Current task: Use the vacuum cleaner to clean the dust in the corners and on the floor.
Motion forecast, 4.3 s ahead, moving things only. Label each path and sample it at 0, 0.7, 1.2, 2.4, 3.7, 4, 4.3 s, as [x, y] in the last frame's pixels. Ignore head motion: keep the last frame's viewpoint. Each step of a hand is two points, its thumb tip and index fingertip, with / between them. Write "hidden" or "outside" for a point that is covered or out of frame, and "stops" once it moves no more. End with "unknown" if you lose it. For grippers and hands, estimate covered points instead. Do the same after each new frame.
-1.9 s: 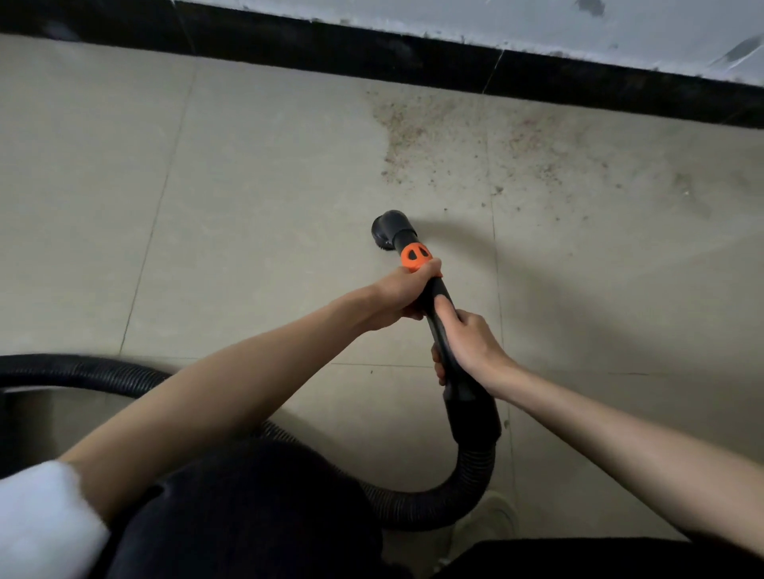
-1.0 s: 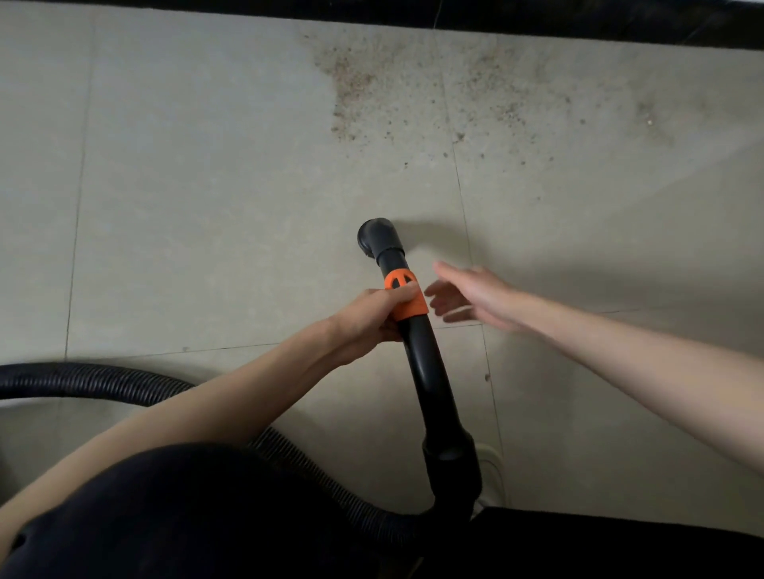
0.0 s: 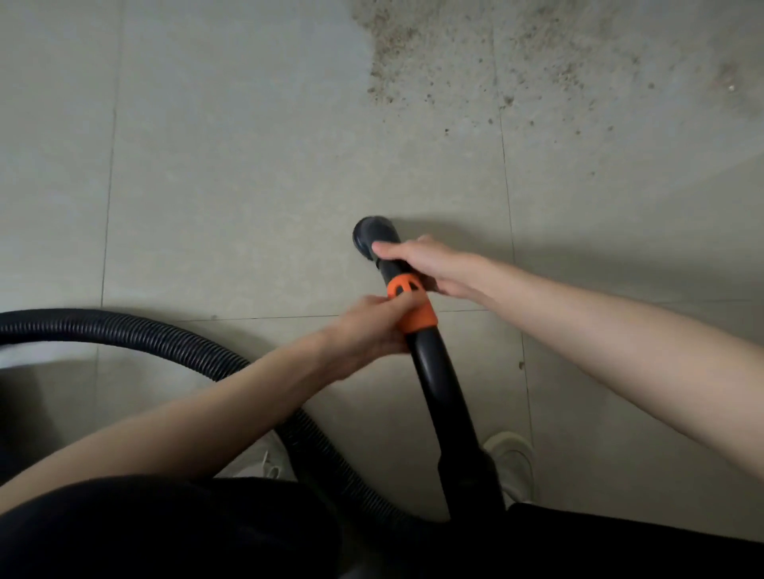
black vacuum wand with orange collar, brush nozzle and ribbed hose: [430, 356] [391, 238] [449, 283] [437, 231] [385, 95] [397, 45] [420, 70]
left hand: [424, 296]/[427, 312] [376, 173]/[381, 196] [457, 205]/[459, 230] [433, 150]/[434, 179] [371, 7]/[376, 51] outside outside/[379, 16]
right hand: [369, 249]/[380, 262] [373, 161]/[372, 174] [463, 228]/[429, 280] [436, 198]/[429, 248] [399, 142]/[410, 165] [433, 114]/[440, 123] [470, 122]/[469, 142]

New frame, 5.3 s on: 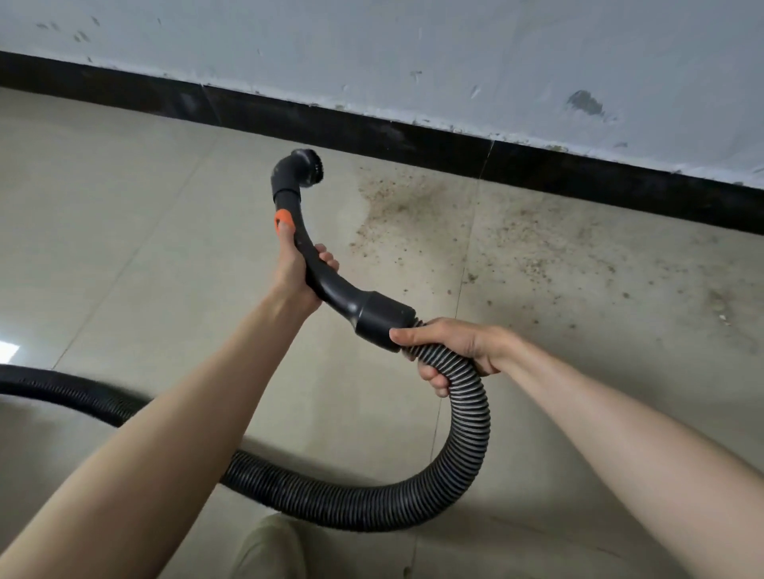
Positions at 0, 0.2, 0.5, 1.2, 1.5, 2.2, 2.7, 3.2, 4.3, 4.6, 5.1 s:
black vacuum wand with orange collar, brush nozzle and ribbed hose: [320, 272] [299, 272] [312, 312] [365, 352] [374, 349] [361, 280] [353, 224] [373, 226] [342, 214] [336, 232] [383, 242]
left hand: [295, 210]/[320, 242] [278, 210]/[302, 241] [290, 255]/[307, 273] [343, 295]/[355, 320] [354, 293]/[366, 316] [351, 230]/[358, 254] [342, 176]/[352, 202] [368, 175]/[373, 203] [342, 170]/[344, 196] [341, 187]/[340, 209] [394, 190]/[392, 216]
right hand: [389, 342]/[409, 357] [368, 350]/[380, 357] [339, 360]/[360, 355] [369, 388]/[396, 397] [370, 374]/[404, 393] [354, 300]/[381, 319] [346, 238]/[369, 253] [367, 236]/[386, 254] [336, 224]/[356, 245] [327, 242]/[348, 267] [370, 246]/[385, 274]

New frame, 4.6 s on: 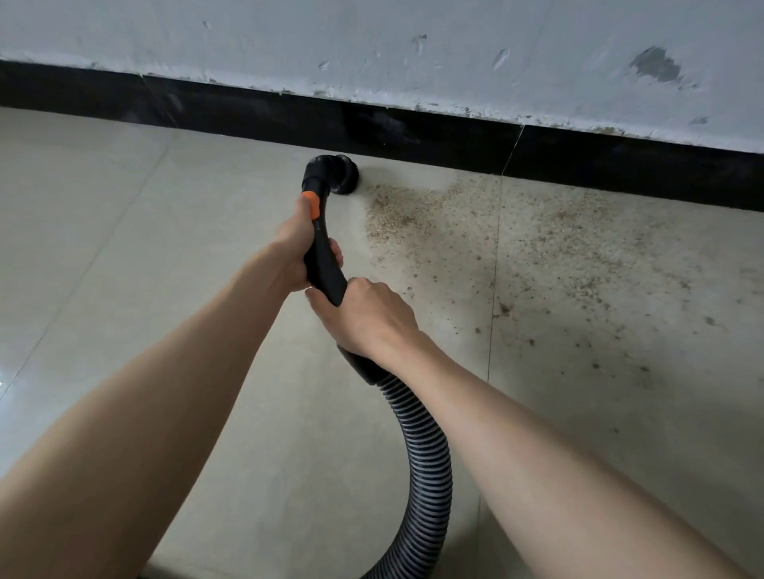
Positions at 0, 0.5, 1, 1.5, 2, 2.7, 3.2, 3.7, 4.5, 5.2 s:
black vacuum wand with orange collar, brush nozzle and ribbed hose: [322, 265] [388, 276] [394, 263] [315, 275] [382, 303] [352, 271] [334, 318] [420, 339] [312, 315] [424, 380]
left hand: [325, 201]/[327, 231] [398, 202]/[397, 237] [403, 195]/[401, 228] [324, 209]/[325, 239] [395, 227]/[390, 260] [359, 205]/[358, 234] [332, 244]/[337, 278] [425, 261]/[425, 294] [314, 250]/[317, 277] [435, 294]/[431, 330]
right hand: [310, 284]/[341, 314] [371, 288]/[393, 324] [375, 277]/[395, 315] [297, 293]/[327, 327] [366, 320]/[388, 359] [336, 287]/[357, 322] [316, 345]/[348, 375] [397, 361]/[419, 405] [296, 346]/[331, 379] [400, 405]/[422, 443]

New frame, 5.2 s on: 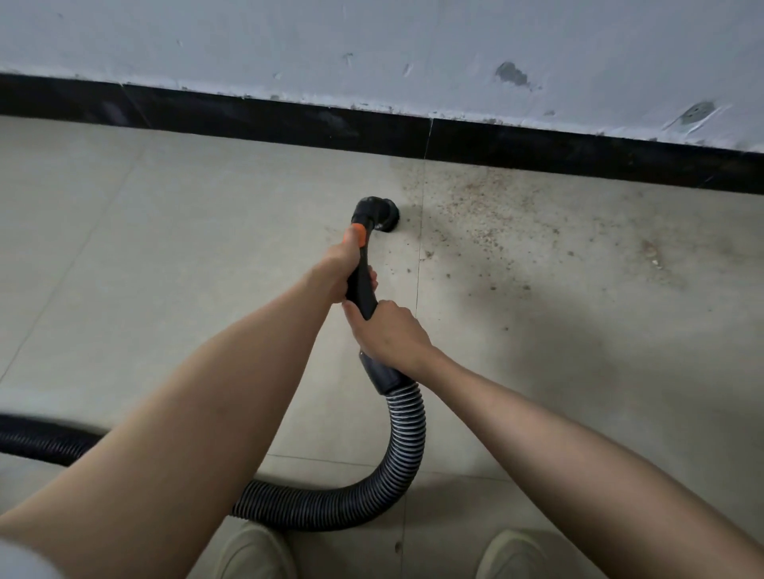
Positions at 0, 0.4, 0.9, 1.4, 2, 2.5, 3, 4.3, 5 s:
black vacuum wand with orange collar, brush nozzle and ribbed hose: [362, 289] [314, 273] [323, 305] [351, 308] [321, 332] [347, 330] [324, 371] [367, 384] [407, 295]
left hand: [367, 232]/[366, 259] [316, 223]/[320, 249] [320, 247]/[324, 276] [354, 247]/[357, 276] [319, 271]/[323, 300] [348, 267]/[351, 295] [316, 305]/[325, 332] [346, 318]/[358, 339] [407, 242]/[411, 273]
right hand: [344, 299]/[363, 330] [302, 290]/[325, 315] [309, 323]/[335, 352] [333, 321]/[353, 355] [306, 352]/[335, 380] [331, 348]/[353, 383] [316, 393]/[349, 423] [351, 394]/[370, 437] [394, 299]/[406, 339]

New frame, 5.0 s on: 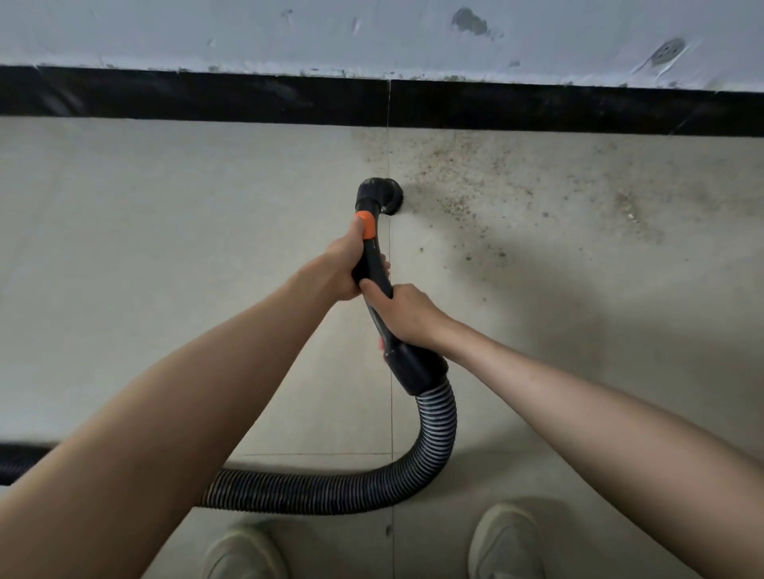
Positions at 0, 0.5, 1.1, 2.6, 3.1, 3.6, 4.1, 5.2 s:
black vacuum wand with orange collar, brush nozzle and ribbed hose: [375, 275] [363, 238] [346, 197] [388, 217] [408, 202] [429, 205] [374, 212] [460, 222]
left hand: [370, 218]/[378, 251] [352, 177]/[365, 209] [332, 141]/[347, 173] [385, 156]/[389, 192] [407, 140]/[408, 177] [434, 146]/[430, 177] [370, 152]/[373, 188] [461, 162]/[454, 198]
right hand: [360, 280]/[377, 322] [369, 261]/[375, 294] [357, 225]/[368, 244] [390, 245]/[402, 268] [406, 224]/[420, 249] [424, 231]/[436, 254] [377, 240]/[392, 263] [462, 249]/[476, 276]

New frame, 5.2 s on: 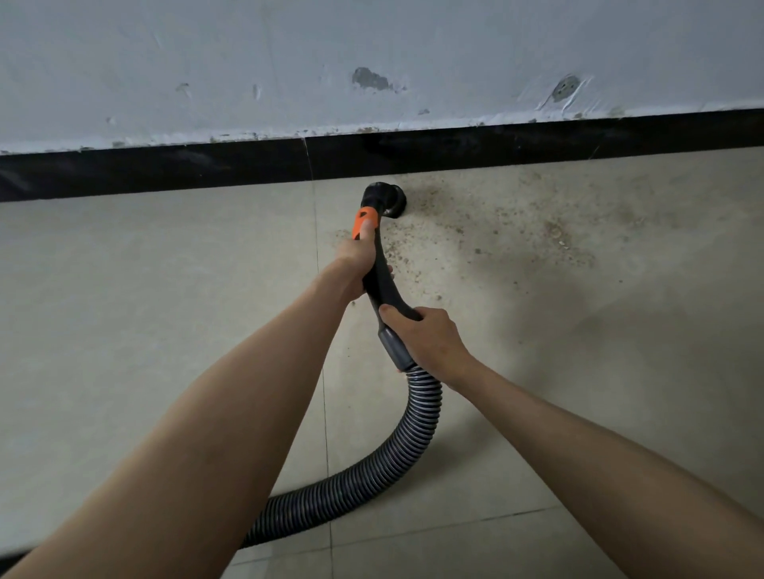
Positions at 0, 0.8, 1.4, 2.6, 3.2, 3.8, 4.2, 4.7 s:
black vacuum wand with orange collar, brush nozzle and ribbed hose: [378, 277] [326, 330] [395, 308] [379, 335] [360, 326] [321, 396] [395, 383] [388, 359]
left hand: [373, 216]/[376, 250] [309, 261]/[319, 294] [394, 242]/[393, 274] [377, 264]/[379, 296] [363, 255]/[363, 288] [314, 306]/[327, 345] [391, 301]/[394, 332] [383, 283]/[384, 307]
right hand: [380, 307]/[398, 335] [330, 366]/[351, 394] [391, 341]/[401, 368] [376, 369]/[388, 400] [357, 364]/[371, 389] [325, 449]/[349, 467] [393, 428]/[406, 453] [383, 396]/[393, 419]

